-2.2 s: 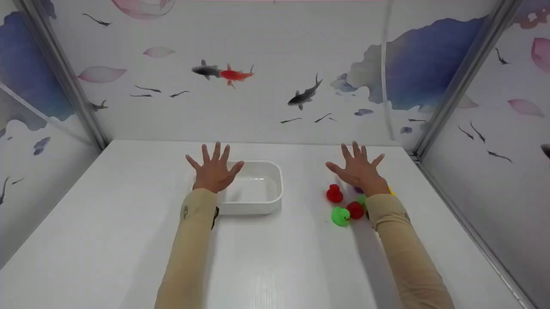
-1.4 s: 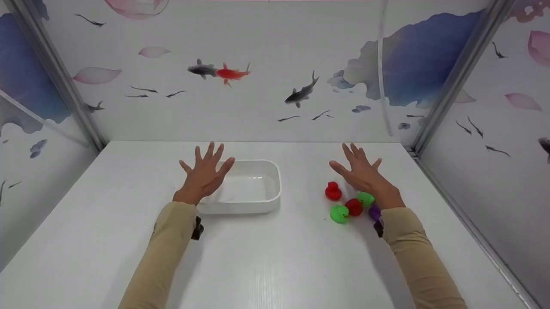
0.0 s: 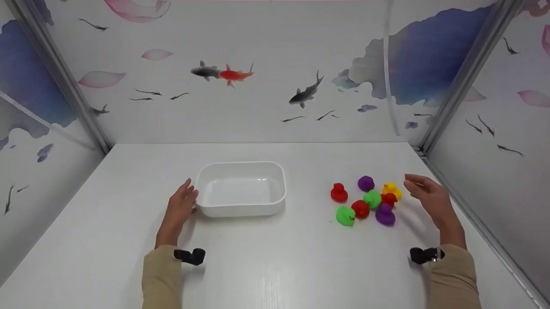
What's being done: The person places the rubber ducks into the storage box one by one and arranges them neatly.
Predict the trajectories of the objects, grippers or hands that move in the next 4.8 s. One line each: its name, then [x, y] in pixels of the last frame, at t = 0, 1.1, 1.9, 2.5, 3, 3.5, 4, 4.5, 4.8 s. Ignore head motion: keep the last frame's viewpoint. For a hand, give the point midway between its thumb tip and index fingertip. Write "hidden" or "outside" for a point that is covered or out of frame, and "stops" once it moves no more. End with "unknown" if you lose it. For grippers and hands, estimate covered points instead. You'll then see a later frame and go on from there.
red rubber duck: [389, 199] [388, 198] [388, 197] [395, 182] [381, 176] [364, 174] [342, 173] [311, 166] [297, 167]
right hand: [407, 178] [392, 196] [395, 194] [400, 178] [385, 170] [369, 171] [344, 171] [313, 165] [300, 164]

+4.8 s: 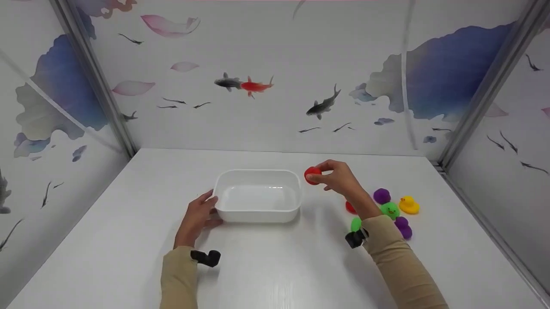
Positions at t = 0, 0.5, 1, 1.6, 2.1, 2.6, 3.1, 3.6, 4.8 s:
red rubber duck: [313, 176] [291, 169] [261, 174] [245, 181] [238, 188] stops
right hand: [315, 173] [293, 167] [263, 172] [247, 178] [240, 187] [240, 191] [242, 190] [248, 186] [347, 180]

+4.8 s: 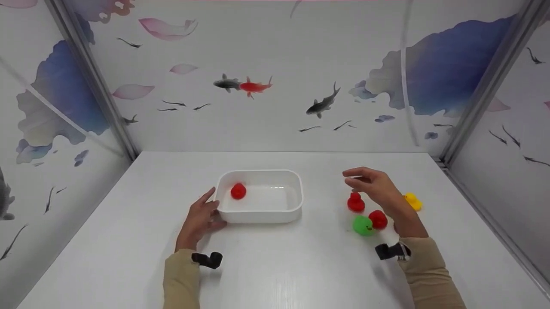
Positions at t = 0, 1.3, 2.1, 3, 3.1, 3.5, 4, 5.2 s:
red rubber duck: [378, 220] [378, 220] [378, 220] [378, 219] [378, 219] [378, 214] [376, 211] [352, 196]
right hand: [348, 178] [383, 206] [385, 209] [381, 216] [381, 216] [382, 212] [380, 206] [355, 192]

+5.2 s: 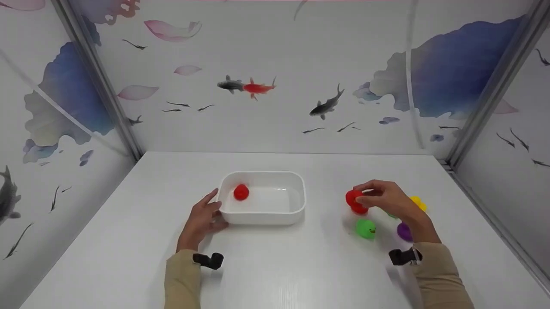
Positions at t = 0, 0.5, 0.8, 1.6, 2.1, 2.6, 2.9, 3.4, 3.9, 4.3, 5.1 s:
red rubber duck: [355, 198] [333, 191] [316, 183] [279, 179] [271, 181] [259, 186] [258, 189] stops
right hand: [358, 195] [337, 188] [319, 180] [282, 177] [272, 179] [262, 185] [260, 187] [260, 190] [264, 188] [267, 187] [307, 180]

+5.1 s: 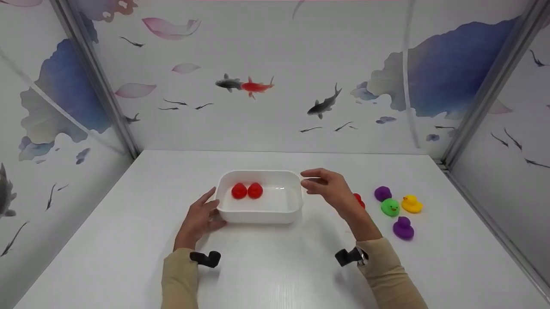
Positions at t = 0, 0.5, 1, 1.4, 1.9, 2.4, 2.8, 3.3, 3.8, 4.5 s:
red rubber duck: [359, 202] [359, 202] [359, 202] [359, 202] [359, 202] [356, 203] [355, 203] [355, 204] [354, 203] [349, 195]
right hand: [305, 179] [337, 170] [358, 170] [359, 179] [359, 188] [356, 194] [357, 196] [358, 198] [356, 198] [352, 189]

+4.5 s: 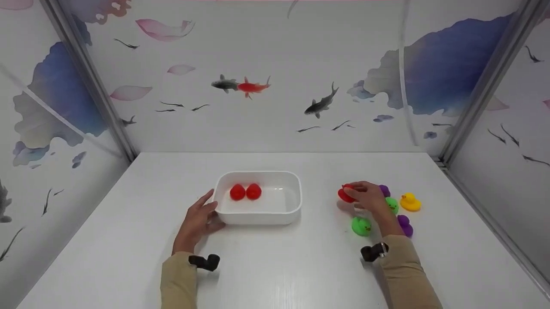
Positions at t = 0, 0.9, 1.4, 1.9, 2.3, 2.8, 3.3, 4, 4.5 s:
red rubber duck: [347, 194] [340, 189] [328, 191] [318, 193] [311, 193] [309, 192] [309, 191] [313, 186] [294, 176]
right hand: [351, 188] [343, 183] [330, 186] [321, 188] [314, 189] [311, 187] [311, 185] [315, 182] [298, 172]

